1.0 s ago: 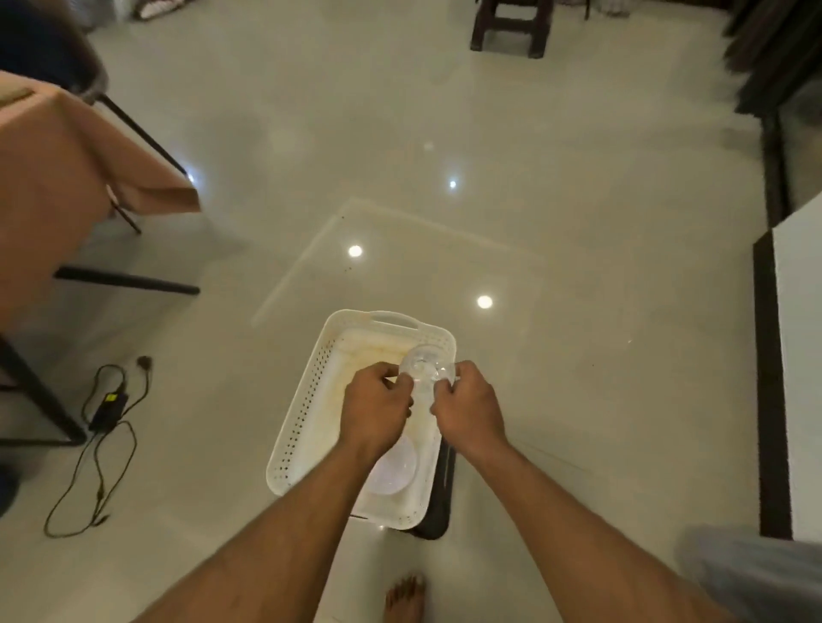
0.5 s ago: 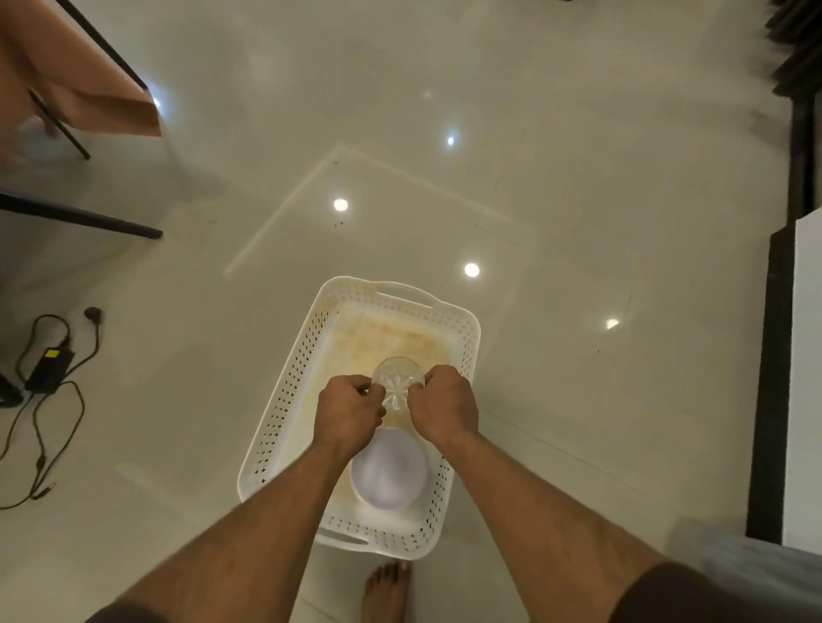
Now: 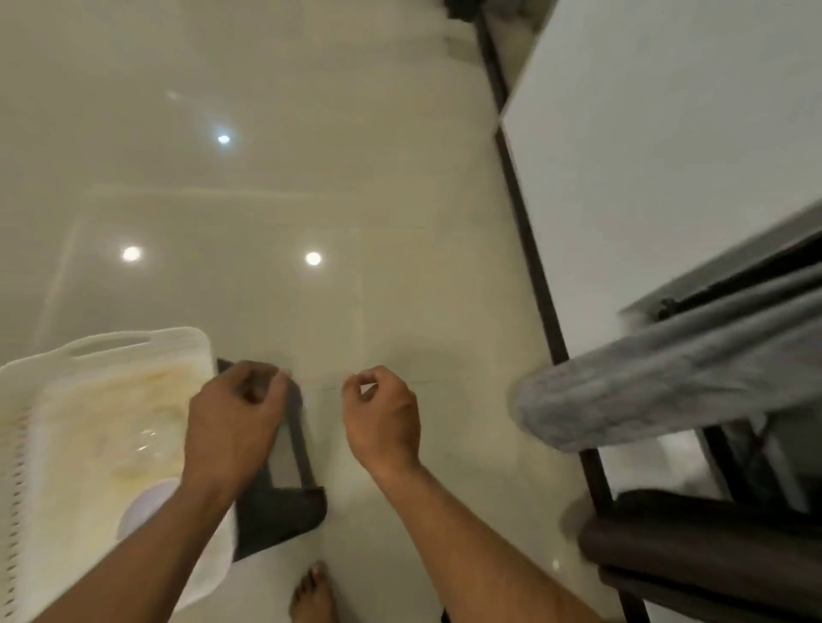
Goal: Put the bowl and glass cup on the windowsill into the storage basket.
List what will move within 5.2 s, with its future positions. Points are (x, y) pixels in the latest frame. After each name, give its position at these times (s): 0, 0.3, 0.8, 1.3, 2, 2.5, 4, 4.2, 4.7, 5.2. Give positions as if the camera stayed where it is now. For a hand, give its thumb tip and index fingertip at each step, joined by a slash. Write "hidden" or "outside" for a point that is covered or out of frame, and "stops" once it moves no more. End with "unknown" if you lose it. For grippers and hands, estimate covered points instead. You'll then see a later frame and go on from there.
clear glass cup: hidden hidden (751, 409) (751, 409) (715, 383) (762, 463) outside outside (39, 522) (27, 533)
left hand: (285, 370)/(282, 374) (621, 415)/(608, 415) (754, 458)/(748, 437) (684, 391)/(664, 364) (660, 375)/(644, 373) (689, 452)/(665, 454) outside/(6, 529) outside/(9, 557) (35, 541)/(41, 562) outside
right hand: (350, 372)/(350, 385) (648, 419)/(635, 431) (759, 460)/(748, 457) (691, 403)/(678, 409) (670, 383)/(653, 385) (717, 460)/(691, 455) (36, 459)/(65, 444) (44, 499)/(75, 482) (79, 500)/(104, 491) (60, 495)/(101, 476)

